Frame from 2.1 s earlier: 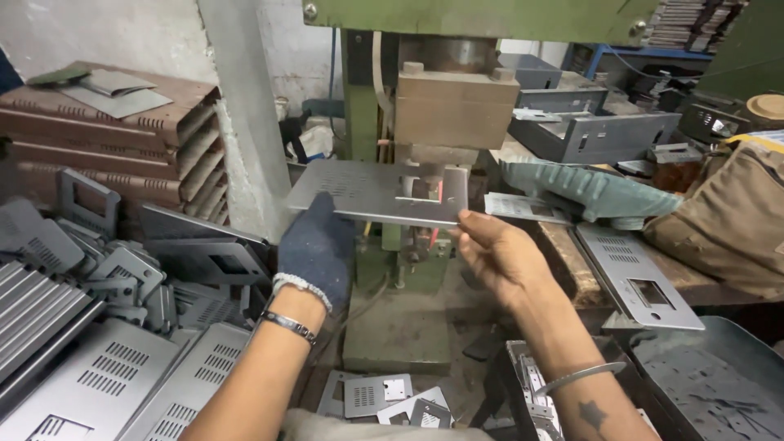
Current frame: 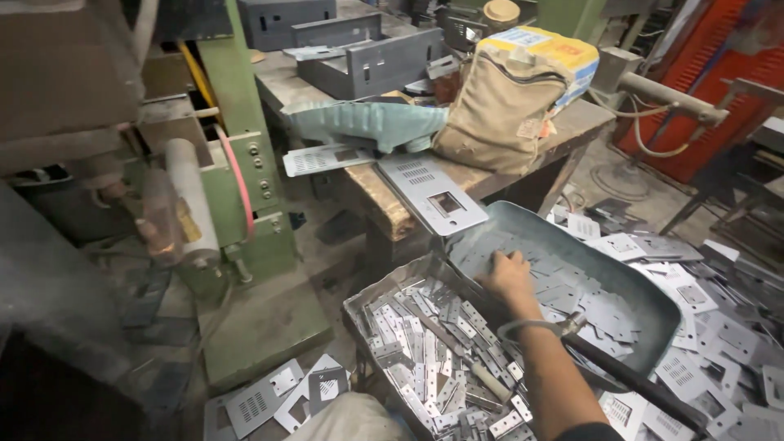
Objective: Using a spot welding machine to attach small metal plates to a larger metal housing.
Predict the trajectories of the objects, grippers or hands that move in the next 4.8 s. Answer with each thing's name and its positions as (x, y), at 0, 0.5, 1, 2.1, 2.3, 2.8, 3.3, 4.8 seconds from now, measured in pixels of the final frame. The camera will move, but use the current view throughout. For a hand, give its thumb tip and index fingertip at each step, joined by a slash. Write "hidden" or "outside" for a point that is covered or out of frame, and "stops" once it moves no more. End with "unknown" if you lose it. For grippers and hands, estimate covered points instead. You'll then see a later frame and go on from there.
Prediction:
vented metal housing panel with square cutout: hidden hidden (193, 379) (34, 384) (39, 382) (38, 378) (39, 377) (128, 238)
small square metal plate with holes: hidden (490, 254) (370, 292) (40, 431) (45, 429) (45, 423) (46, 420) (145, 248)
right hand: (476, 279)/(496, 255) (500, 248)/(508, 245) (390, 302)/(390, 269) (94, 379)/(131, 343) (95, 374)/(121, 347) (92, 371)/(117, 347) (87, 374)/(112, 345) (186, 210)/(192, 201)

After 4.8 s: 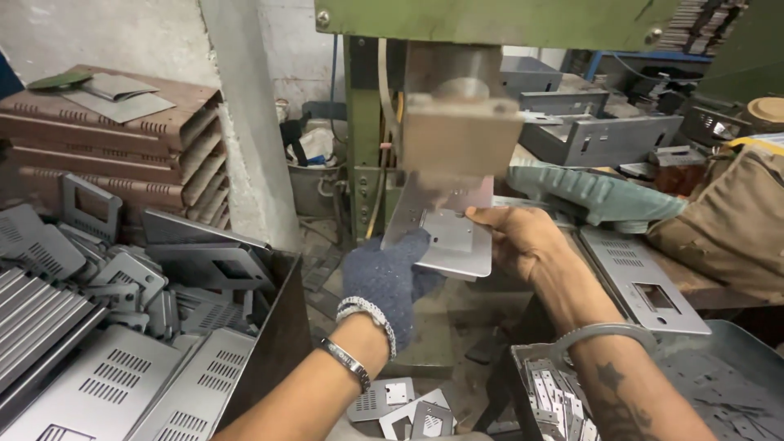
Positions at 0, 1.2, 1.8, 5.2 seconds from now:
left hand: (419, 232)/(419, 230) (408, 234)/(421, 240) (410, 228)/(422, 237) outside/(51, 327)

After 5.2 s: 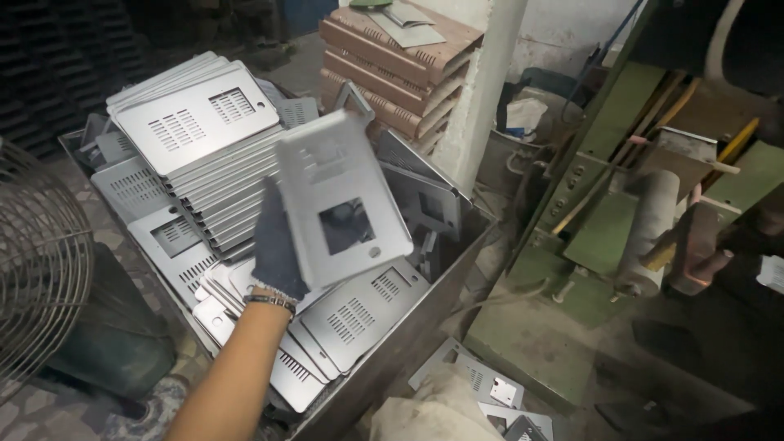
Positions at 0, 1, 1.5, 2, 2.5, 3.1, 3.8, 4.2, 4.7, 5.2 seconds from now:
vented metal housing panel with square cutout: (343, 200) (460, 216) (554, 262) (583, 311) (588, 315) (582, 308) (579, 304) (583, 306) (586, 305) (606, 302)
small metal hinge with holes: hidden hidden hidden (687, 384) (612, 369) (616, 368) (614, 353) (619, 356) (623, 355) (652, 354)
left hand: (295, 182)/(340, 187) (435, 214)/(467, 206) (542, 296)/(567, 288) (572, 349)/(590, 345) (575, 365)/(591, 361) (570, 351)/(587, 348) (562, 339)/(582, 331) (564, 340)/(585, 334) (567, 337)/(590, 332) (583, 357)/(598, 349)

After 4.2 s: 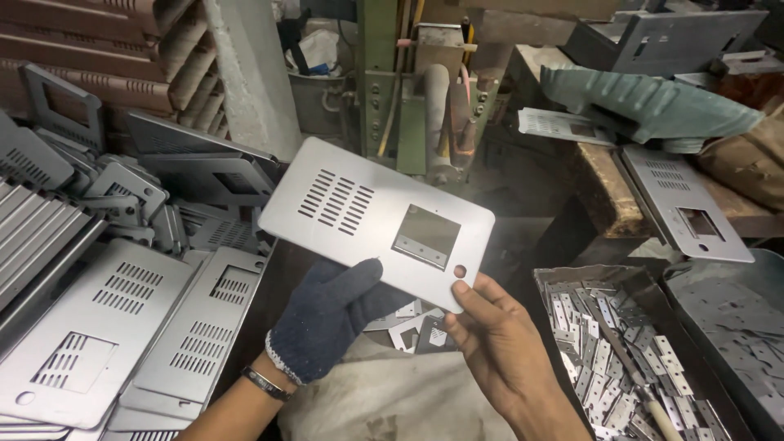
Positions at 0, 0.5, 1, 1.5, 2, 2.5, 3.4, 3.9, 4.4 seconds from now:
vented metal housing panel with square cutout: (376, 223) (376, 220) (387, 211) (401, 168) (414, 151) (417, 157) (415, 157) (417, 151) (417, 89)
small metal hinge with holes: (420, 251) (421, 249) (437, 237) (457, 191) (470, 168) (471, 171) (469, 175) (474, 168) (473, 93)
left hand: (368, 265)/(388, 247) (367, 261)/(390, 243) (386, 272)/(397, 257) (404, 243)/(405, 210) (399, 228)/(407, 183) (410, 226)/(417, 185) (431, 175)/(435, 168) (423, 173)/(434, 166) (422, 92)/(425, 106)
right hand: (461, 285)/(452, 276) (463, 283)/(452, 274) (488, 272)/(475, 265) (513, 225)/(500, 219) (526, 202)/(518, 192) (527, 198)/(517, 190) (517, 206)/(509, 200) (527, 200)/(517, 191) (529, 118)/(526, 118)

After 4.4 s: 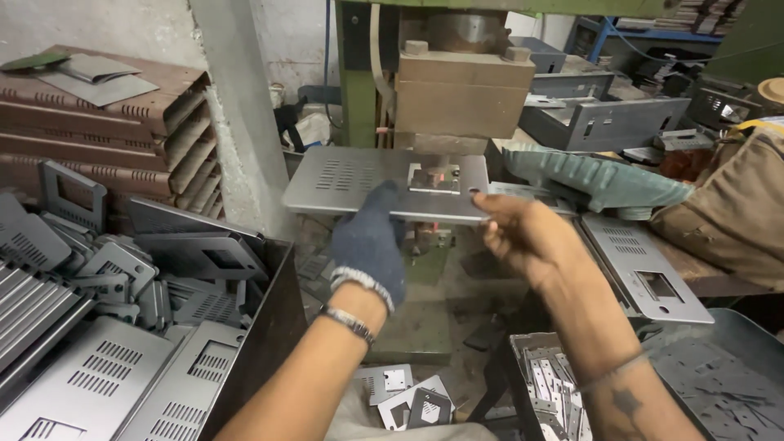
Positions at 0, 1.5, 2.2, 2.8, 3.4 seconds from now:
small metal hinge with holes: (434, 186) (428, 200) (444, 195) stops
left hand: (388, 190)/(394, 197) (329, 217)/(330, 198) (329, 202)/(341, 196) (332, 201)/(346, 193) (334, 199)/(337, 195)

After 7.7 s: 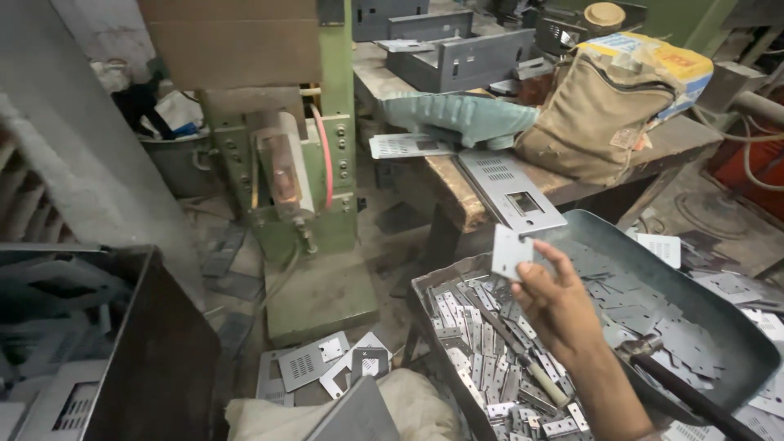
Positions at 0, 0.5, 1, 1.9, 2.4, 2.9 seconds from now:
vented metal housing panel with square cutout: hidden (295, 320) (278, 312) (285, 316) stops
small square metal plate with holes: (512, 252) (331, 317) (287, 348) (278, 352) stops
right hand: (528, 267)/(538, 246) (352, 326)/(357, 319) (301, 358)/(316, 354) (319, 327)/(326, 314) stops

